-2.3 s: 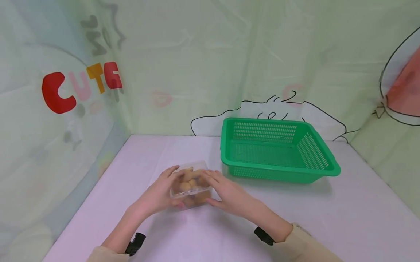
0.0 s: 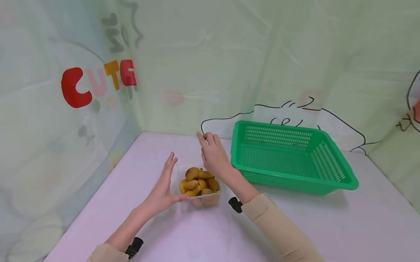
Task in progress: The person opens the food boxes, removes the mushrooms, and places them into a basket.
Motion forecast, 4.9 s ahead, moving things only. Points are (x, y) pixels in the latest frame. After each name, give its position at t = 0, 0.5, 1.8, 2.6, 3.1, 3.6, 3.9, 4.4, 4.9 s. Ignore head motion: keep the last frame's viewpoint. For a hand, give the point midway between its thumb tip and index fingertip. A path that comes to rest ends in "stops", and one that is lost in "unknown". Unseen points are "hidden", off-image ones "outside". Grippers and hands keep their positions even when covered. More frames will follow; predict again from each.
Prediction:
yellow mushroom with brownish cap: (196, 173) (196, 173) (197, 173) (198, 173) (198, 171) (209, 160) (224, 154) (253, 154) (257, 158)
right hand: (209, 141) (208, 158) (214, 176) (213, 174) (216, 171) (227, 162) (242, 157) (270, 157) (273, 161)

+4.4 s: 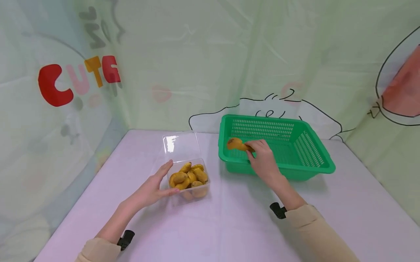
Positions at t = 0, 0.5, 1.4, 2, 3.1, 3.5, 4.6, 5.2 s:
yellow mushroom with brownish cap: (239, 146) (244, 150) (265, 157) (280, 162) stops
right hand: (255, 148) (259, 152) (257, 153) (240, 147) (196, 177) stops

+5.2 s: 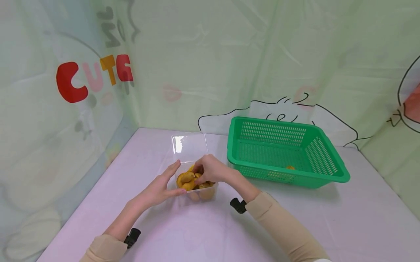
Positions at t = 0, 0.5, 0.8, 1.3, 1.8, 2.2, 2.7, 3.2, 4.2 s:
slender yellow mushroom: (190, 181) (191, 182) (191, 181) (192, 180) (194, 177) (197, 175) (200, 172) (205, 168) (241, 147)
right hand: (203, 179) (203, 178) (203, 178) (204, 175) (208, 171) (211, 170) (215, 167) (218, 164) (256, 145)

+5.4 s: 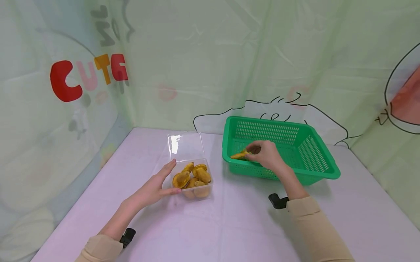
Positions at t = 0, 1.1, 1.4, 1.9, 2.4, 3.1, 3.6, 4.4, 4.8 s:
slender yellow mushroom: (241, 154) (250, 159) stops
yellow mushroom with wide cap: (181, 179) (181, 179) (181, 179) (182, 179) (183, 178) (192, 165) (218, 149) (241, 154) (240, 159)
right hand: (256, 153) (220, 155) (204, 168) (193, 177) (193, 178) (204, 162) (231, 146) (253, 150) (252, 152)

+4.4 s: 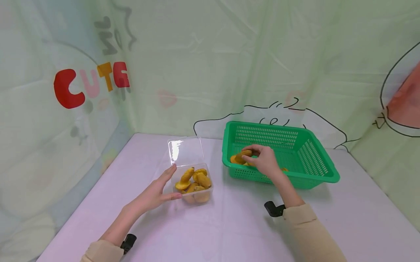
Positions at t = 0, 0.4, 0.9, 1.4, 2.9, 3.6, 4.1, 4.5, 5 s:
long curved yellow mushroom: (186, 178) (186, 178) (186, 178) (186, 178) (185, 180) (185, 181) (188, 172) (204, 156) (238, 147)
right hand: (252, 154) (252, 155) (238, 154) (212, 165) (201, 173) (201, 177) (208, 167) (225, 154) (258, 147)

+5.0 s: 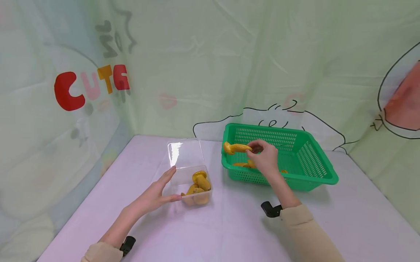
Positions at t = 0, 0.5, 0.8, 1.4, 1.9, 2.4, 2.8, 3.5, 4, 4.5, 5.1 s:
long curved yellow mushroom: (237, 148) (235, 158) stops
plump yellow mushroom: (202, 181) (202, 181) (202, 181) (202, 181) (199, 179) (198, 179) (196, 179) (194, 177) (209, 155) (245, 150) (243, 162)
right hand: (257, 148) (258, 153) (255, 151) (216, 168) (205, 181) (204, 181) (204, 180) (202, 179) (220, 156) (256, 151) (258, 154)

